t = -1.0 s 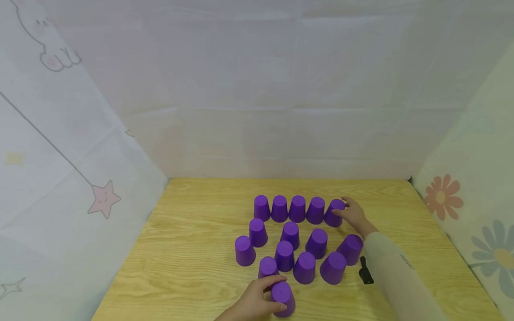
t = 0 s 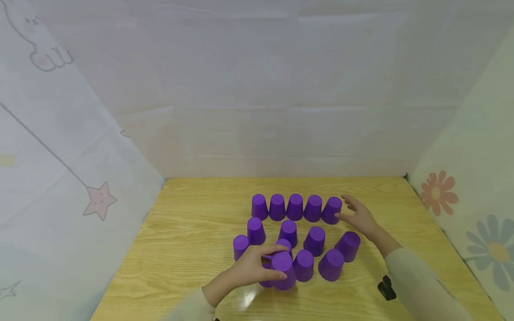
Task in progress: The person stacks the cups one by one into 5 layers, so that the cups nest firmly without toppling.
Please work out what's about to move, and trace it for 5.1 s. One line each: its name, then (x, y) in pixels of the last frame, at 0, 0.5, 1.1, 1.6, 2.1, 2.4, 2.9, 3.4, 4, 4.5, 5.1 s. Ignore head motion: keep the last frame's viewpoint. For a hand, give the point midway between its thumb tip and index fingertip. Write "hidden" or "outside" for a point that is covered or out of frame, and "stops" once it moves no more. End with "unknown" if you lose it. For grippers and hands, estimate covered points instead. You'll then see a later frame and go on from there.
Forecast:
purple plastic cup: (283, 270) (282, 247) (275, 218) (275, 207) (279, 197) (282, 192) (284, 191) stops
left hand: (281, 263) (280, 237) (272, 209) (273, 196) (277, 186) (281, 182) (281, 180) (282, 180) (282, 179) (280, 180) (272, 183)
right hand: (331, 205) (330, 213) (326, 229) (325, 239) (324, 248) (322, 252) (322, 255) (324, 256) (324, 259) (324, 259) (327, 252)

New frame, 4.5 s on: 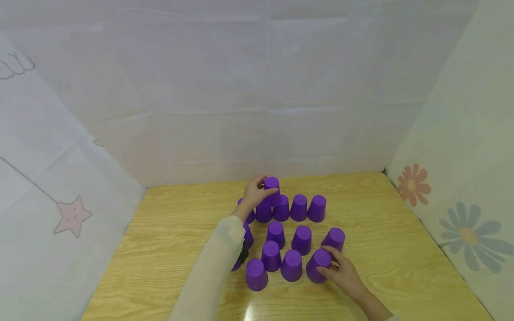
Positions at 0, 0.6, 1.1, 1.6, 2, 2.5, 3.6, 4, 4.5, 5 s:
purple plastic cup: (319, 265) (322, 258) (323, 246) (322, 230) (317, 217) (310, 206) (297, 191) (294, 190) stops
left hand: (266, 182) (258, 185) (254, 205) (254, 228) (254, 247) (257, 259) (253, 267) stops
right hand: (312, 257) (315, 250) (316, 239) (314, 222) (311, 208) (303, 199) (290, 182) stops

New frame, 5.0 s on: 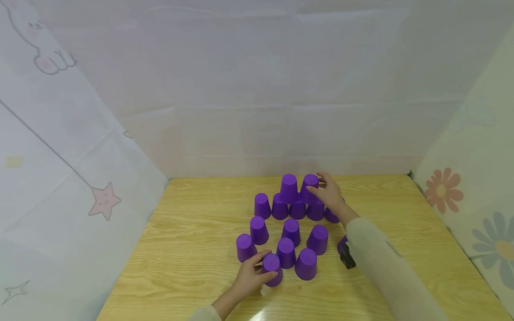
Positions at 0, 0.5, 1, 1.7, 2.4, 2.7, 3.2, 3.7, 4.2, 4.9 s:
purple plastic cup: (272, 269) (271, 268) (268, 264) (267, 247) (264, 219) (263, 209) (262, 197) (263, 190) (265, 189) (267, 188)
left hand: (268, 263) (267, 260) (264, 255) (261, 237) (259, 209) (257, 199) (256, 187) (258, 181) (261, 179) (262, 179)
right hand: (306, 180) (309, 183) (310, 197) (307, 217) (307, 234) (305, 241) (302, 251) (301, 257) stops

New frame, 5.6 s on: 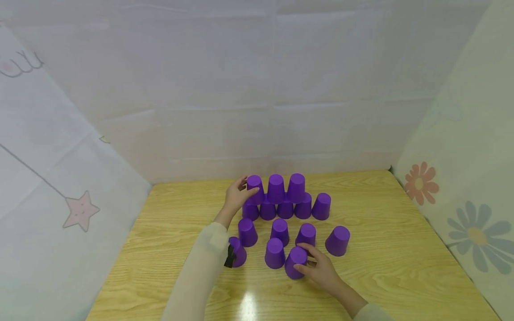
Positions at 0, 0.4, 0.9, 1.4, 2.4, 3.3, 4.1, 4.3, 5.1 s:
purple plastic cup: (296, 263) (298, 262) (301, 255) (307, 245) (324, 211) (323, 196) (320, 190) stops
left hand: (246, 182) (239, 186) (233, 196) (230, 220) (230, 239) stops
right hand: (289, 255) (290, 254) (295, 248) (303, 238) (319, 203) (317, 186) (314, 181) stops

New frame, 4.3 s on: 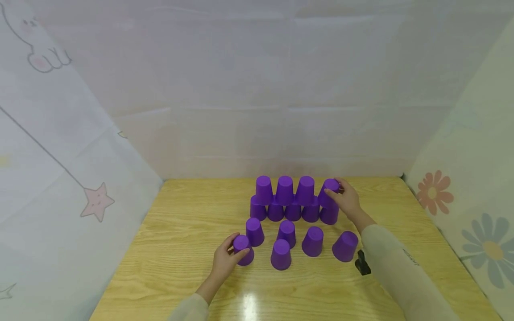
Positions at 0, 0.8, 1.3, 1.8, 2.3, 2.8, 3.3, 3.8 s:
purple plastic cup: (243, 251) (245, 248) (248, 242) (252, 237) (259, 230) (271, 213) (280, 196) (288, 179)
left hand: (238, 241) (239, 239) (243, 232) (248, 227) (257, 220) (268, 203) (277, 184) (287, 167)
right hand: (323, 184) (324, 182) (328, 183) (334, 193) (338, 212) (340, 229) (341, 238) (342, 238)

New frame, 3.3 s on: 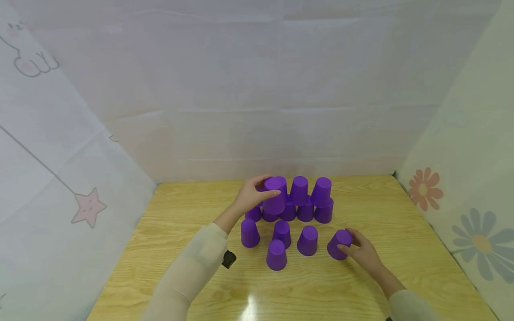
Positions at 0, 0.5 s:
purple plastic cup: (274, 196) (282, 180)
left hand: (271, 184) (281, 167)

